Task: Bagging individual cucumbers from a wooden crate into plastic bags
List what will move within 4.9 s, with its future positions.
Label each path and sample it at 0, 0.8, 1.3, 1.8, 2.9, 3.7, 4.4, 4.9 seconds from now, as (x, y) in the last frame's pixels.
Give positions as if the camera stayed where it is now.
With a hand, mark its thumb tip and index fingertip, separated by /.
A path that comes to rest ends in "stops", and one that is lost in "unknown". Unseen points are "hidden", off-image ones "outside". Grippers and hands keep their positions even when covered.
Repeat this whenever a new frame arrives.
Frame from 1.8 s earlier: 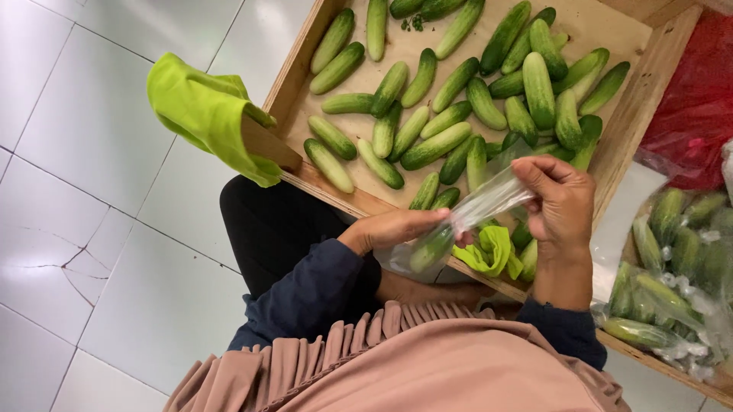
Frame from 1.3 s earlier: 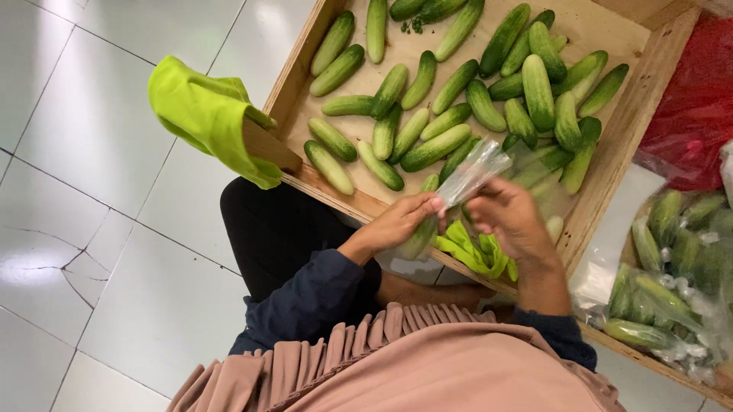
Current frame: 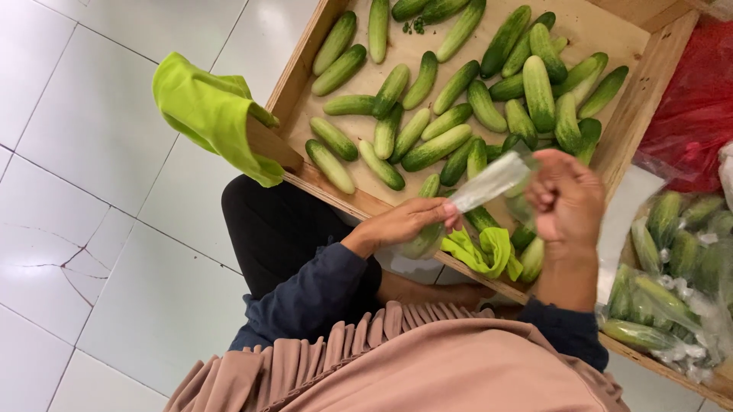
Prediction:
cucumber in clear plastic bag: (425, 238) (412, 243) (397, 235) (390, 235) (435, 225) (440, 218) (436, 224) (434, 220)
left hand: (453, 209)/(447, 230) (454, 211)/(446, 232) (453, 222)/(441, 237) (444, 211)/(423, 227) (462, 207)/(469, 199) (454, 190)/(459, 180) (456, 210)/(447, 198) (450, 196)/(441, 194)
right hand: (547, 156)/(540, 156) (563, 158)/(563, 153) (466, 213)/(443, 194) (537, 188)/(530, 157) (477, 191)/(473, 203) (460, 192)/(458, 189) (459, 204)/(458, 197) (451, 199)/(455, 191)

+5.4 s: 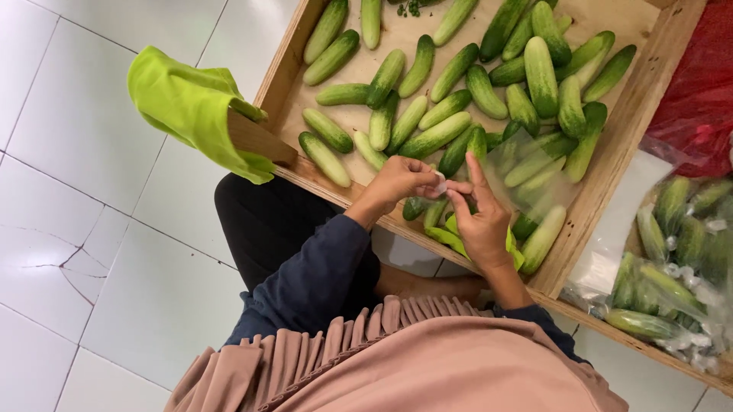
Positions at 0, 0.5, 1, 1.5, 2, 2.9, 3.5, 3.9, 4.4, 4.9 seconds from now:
cucumber in clear plastic bag: (428, 208) (429, 211) (429, 212) (433, 216) (448, 207) (546, 239) (654, 284) (721, 300) stops
left hand: (440, 179)/(437, 180) (448, 192)/(452, 185) (449, 192)/(454, 185) (451, 191)/(451, 183) (454, 190)/(461, 179) (545, 259)/(559, 226) (649, 263)/(641, 250) (724, 275)/(715, 262) (709, 276)/(731, 271) (677, 264)/(697, 260)
right hand: (453, 191)/(472, 155) (442, 190)/(449, 178) (451, 187)/(456, 182) (451, 192)/(453, 182) (464, 183)/(467, 178) (589, 233)/(598, 233) (689, 323)/(701, 327) outside (717, 352)/(723, 345) outside

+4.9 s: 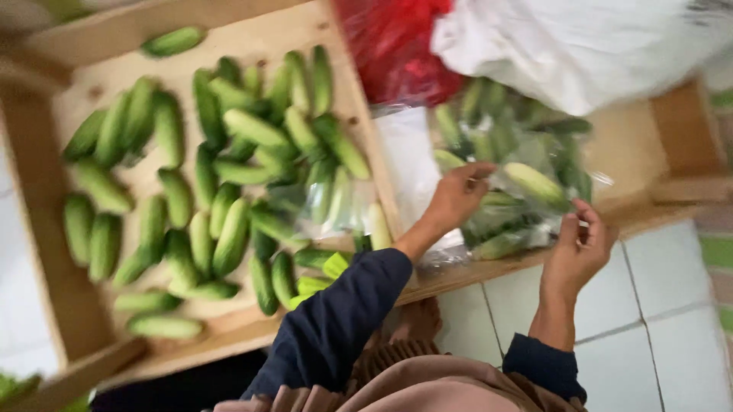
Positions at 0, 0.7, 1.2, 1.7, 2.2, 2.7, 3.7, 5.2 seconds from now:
lime green wiping cloth: (326, 275) (326, 275) (333, 282) (277, 285) (282, 291) (224, 286) (268, 268) (222, 284)
green cucumber with pale end: (223, 208) (223, 208) (223, 208) (223, 208) (197, 217) (231, 262) (274, 285) (255, 279)
left hand: (485, 183)/(495, 168) (254, 257)/(254, 243) (242, 255)/(243, 242) (201, 223)/(206, 215) (205, 221)/(190, 199) (201, 263)/(216, 223) (243, 265)/(263, 249) (242, 257)/(263, 245)
right hand: (571, 218)/(576, 204) (260, 278)/(251, 269) (343, 275)/(348, 259) (273, 267)/(269, 246) (276, 303)/(278, 277) (202, 298)/(218, 281) (238, 250)/(239, 219) (201, 317)/(186, 282)

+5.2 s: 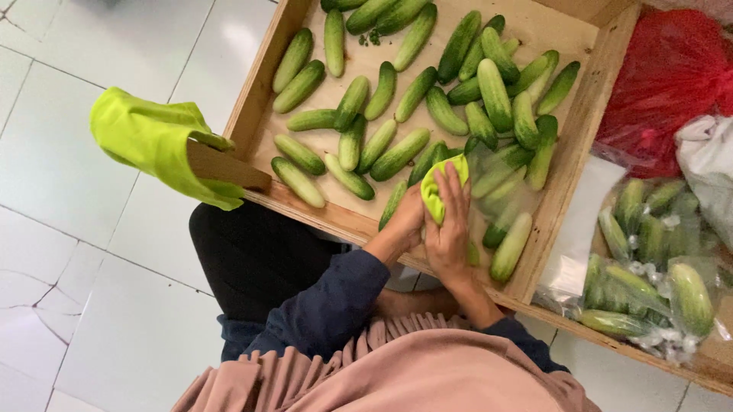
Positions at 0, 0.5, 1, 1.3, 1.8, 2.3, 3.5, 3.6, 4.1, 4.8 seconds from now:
lime green wiping cloth: (443, 189) (457, 200) (443, 182) (452, 182) (465, 196) (462, 208) (436, 191) (437, 201) (481, 196) (460, 175)
green cucumber with pale end: (426, 204) (441, 213) (443, 213) (445, 213) (447, 213) (449, 211) (424, 178) (420, 178) (436, 209) (431, 208)
left hand: (445, 180)/(455, 183) (440, 182)/(445, 195) (444, 184)/(454, 195) (437, 179)/(444, 175) (457, 183)/(459, 189) (460, 180)/(464, 198) (419, 166)/(427, 158) (405, 156)/(414, 147) (434, 189)/(457, 203) (435, 182)/(446, 172)
right hand: (423, 201)/(439, 168) (467, 163)/(458, 180) (423, 192)/(427, 167) (431, 189)/(447, 162) (482, 172)/(471, 174) (477, 160)/(463, 181) (423, 189)/(436, 163) (424, 197)/(438, 173) (469, 189)/(465, 192) (438, 178)/(451, 146)

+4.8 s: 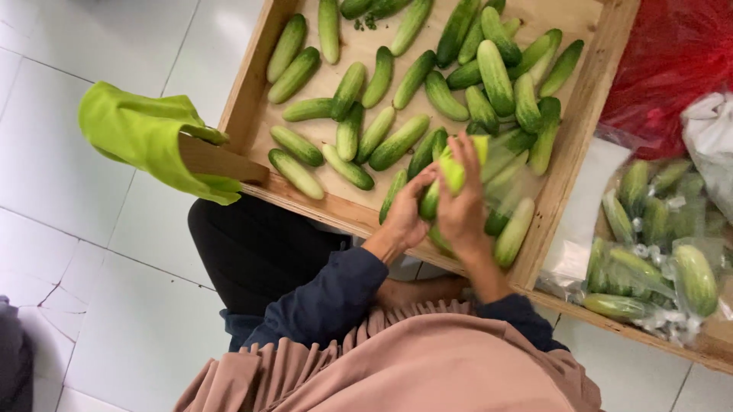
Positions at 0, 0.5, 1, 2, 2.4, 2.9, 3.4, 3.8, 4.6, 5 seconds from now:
lime green wiping cloth: (460, 165) (467, 161) (439, 169) (465, 210) (446, 225) (458, 223) (463, 226) (461, 230) stops
green cucumber with pale end: (432, 198) (437, 197) (437, 200) (438, 206) (446, 216) (433, 212) (439, 214) stops
left hand: (435, 172)/(447, 161) (437, 173)/(450, 161) (431, 165)/(445, 168) (429, 182)/(443, 195) (439, 201)/(433, 207) (429, 186)/(435, 198) (435, 186)/(442, 201) (436, 192)/(440, 206) stops
right hand: (438, 169)/(451, 135) (464, 157)/(461, 139) (409, 182)/(428, 143) (523, 176)/(474, 160) (470, 160)/(463, 197) (463, 190)/(455, 176) (490, 189)/(470, 181) (464, 194)/(458, 191) (461, 208)/(461, 204) (459, 208)/(458, 205)

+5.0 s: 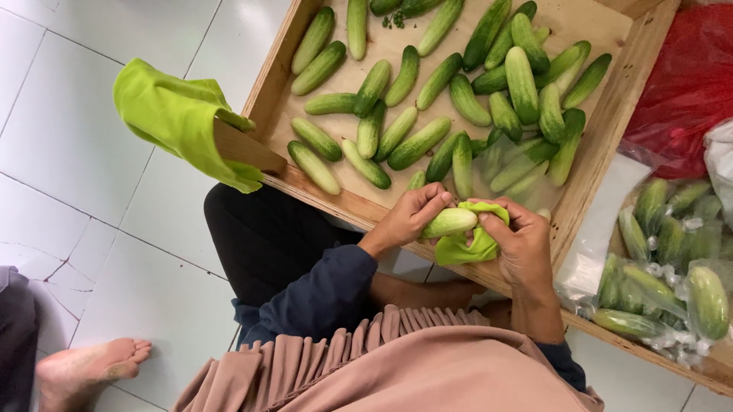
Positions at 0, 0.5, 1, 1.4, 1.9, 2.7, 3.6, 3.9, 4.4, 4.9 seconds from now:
lime green wiping cloth: (472, 236) (478, 231) (455, 220) (457, 199) (430, 193) (438, 179) (466, 203) (427, 174) (436, 171) (451, 173)
green cucumber with pale end: (449, 222) (452, 220) (446, 229) (430, 210) (425, 212) (417, 215) (442, 210) (433, 209) (419, 208) (428, 207)
left hand: (447, 195)/(450, 211) (448, 193)/(454, 209) (447, 199)/(451, 214) (430, 185)/(440, 205) (433, 183)/(438, 181) (402, 175)/(425, 174) (437, 195)/(454, 186) (426, 175)/(441, 179) (429, 186)/(445, 183) (388, 169)/(445, 184)
right hand: (474, 213)/(473, 209) (495, 200)/(489, 203) (461, 182)/(460, 201) (452, 187)/(451, 172) (401, 201)/(405, 171) (420, 187)/(426, 160) (458, 172)/(457, 176) (403, 203)/(396, 175) (420, 197)/(400, 175) (446, 189)/(431, 175)

